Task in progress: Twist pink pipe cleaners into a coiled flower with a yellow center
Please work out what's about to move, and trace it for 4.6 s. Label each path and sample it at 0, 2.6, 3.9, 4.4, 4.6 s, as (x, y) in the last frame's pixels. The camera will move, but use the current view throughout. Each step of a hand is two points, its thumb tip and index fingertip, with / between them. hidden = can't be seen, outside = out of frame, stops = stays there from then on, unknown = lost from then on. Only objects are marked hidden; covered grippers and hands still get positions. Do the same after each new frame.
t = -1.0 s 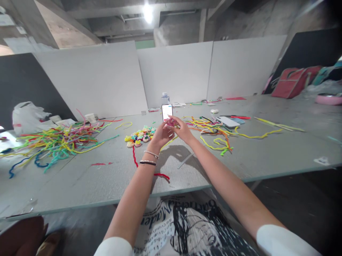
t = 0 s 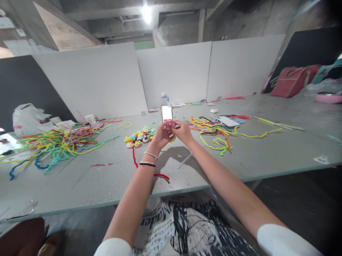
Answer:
pink coiled pipe cleaner flower: (170, 124) (164, 126) hidden (160, 128) (159, 127)
yellow pipe cleaner: (173, 139) (170, 140) hidden (166, 141) (166, 142)

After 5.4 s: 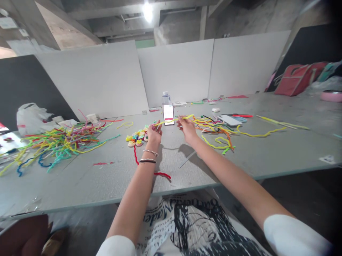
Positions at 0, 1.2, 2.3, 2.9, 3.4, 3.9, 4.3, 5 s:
pink coiled pipe cleaner flower: (154, 127) (169, 124) (170, 122) (170, 123) (172, 124) (174, 125) (175, 125) (173, 124)
yellow pipe cleaner: (175, 119) (171, 135) (173, 136) (174, 135) (176, 135) stops
left hand: (155, 125)/(155, 125) (169, 122)/(168, 121) (171, 121)/(166, 121) (172, 123)/(168, 121) (173, 123)/(170, 124) stops
right hand: (179, 116)/(178, 118) (171, 137)/(172, 138) (171, 122)/(174, 126) (171, 122)/(171, 127) (172, 122)/(173, 126) stops

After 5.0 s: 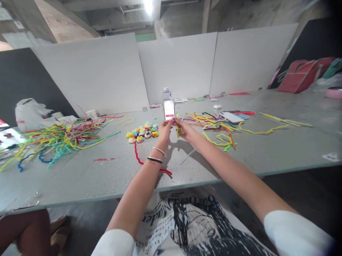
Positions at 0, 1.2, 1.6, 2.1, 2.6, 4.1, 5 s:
pink coiled pipe cleaner flower: (174, 120) (175, 123) (172, 122) (168, 120) (174, 121) (168, 133) (173, 121)
yellow pipe cleaner: (177, 130) (175, 131) (172, 132) (169, 132) (172, 131) (168, 126) (177, 117)
left hand: (173, 118)/(173, 122) (172, 120)/(173, 120) (170, 119)/(170, 120) (165, 117)/(165, 119) (172, 118)/(173, 120) (165, 115)/(165, 115) (172, 117)/(170, 114)
right hand: (174, 118)/(175, 121) (173, 124)/(171, 127) (172, 124)/(171, 127) (170, 127)/(169, 131) (172, 123)/(172, 126) (167, 130)/(168, 133) (178, 114)/(177, 119)

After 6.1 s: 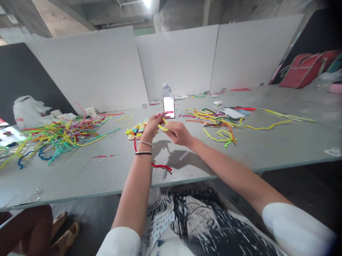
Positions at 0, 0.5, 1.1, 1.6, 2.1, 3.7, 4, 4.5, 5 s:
pink coiled pipe cleaner flower: (161, 119) (162, 121) (165, 122) (170, 117) (171, 118) (168, 119) (170, 119) (166, 115) (164, 115)
yellow pipe cleaner: (163, 128) (162, 131) (175, 115) (189, 116) (179, 119) (181, 119) (185, 116) (174, 123) (171, 132)
left hand: (165, 112)/(167, 115) (162, 114)/(164, 118) (165, 114)/(167, 119) (171, 114)/(172, 116) (172, 115)/(172, 114) (169, 117)/(170, 117) (170, 117)/(172, 117) (170, 116)/(171, 116) (166, 116)/(166, 115)
right hand: (163, 131)/(171, 135) (161, 136)/(163, 141) (170, 118)/(170, 125) (177, 113)/(176, 120) (166, 125)/(172, 127) (168, 124)/(169, 126) (172, 117)/(173, 122) (174, 126)/(171, 119) (164, 142)/(160, 118)

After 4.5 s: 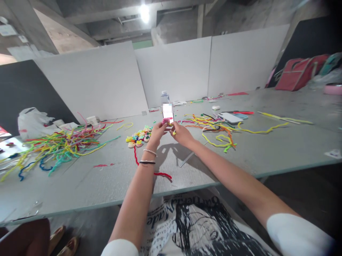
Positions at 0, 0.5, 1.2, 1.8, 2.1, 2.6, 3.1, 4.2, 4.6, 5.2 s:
pink coiled pipe cleaner flower: (165, 122) (163, 122) (159, 121) (170, 126) (172, 125) (171, 124) (167, 123) (170, 123) (170, 122) (171, 126)
yellow pipe cleaner: (173, 130) (170, 139) (178, 124) (175, 121) (178, 119) (179, 119) (168, 126) (182, 112) (158, 122) (175, 124)
left hand: (169, 123)/(170, 123) (165, 123)/(165, 122) (162, 120)/(162, 122) (173, 124)/(173, 127) (175, 125)/(175, 127) (173, 124)/(173, 127) (169, 123)/(168, 120) (173, 121)/(172, 120) (168, 119)/(167, 121) (172, 123)/(172, 117)
right hand: (173, 133)/(170, 126) (163, 149)/(159, 125) (177, 129)/(175, 119) (170, 128)/(169, 123) (173, 129)/(170, 125) (171, 128)/(169, 122) (168, 130)/(165, 130) (173, 122)/(174, 125) (170, 122)/(172, 122) (172, 123)/(171, 129)

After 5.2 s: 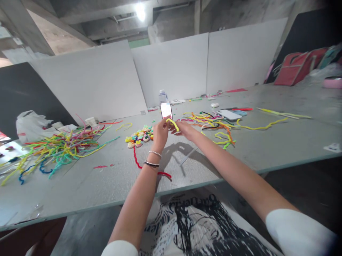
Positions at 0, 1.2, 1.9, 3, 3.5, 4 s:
yellow pipe cleaner: (173, 123) (166, 130) (176, 132) (168, 132) stops

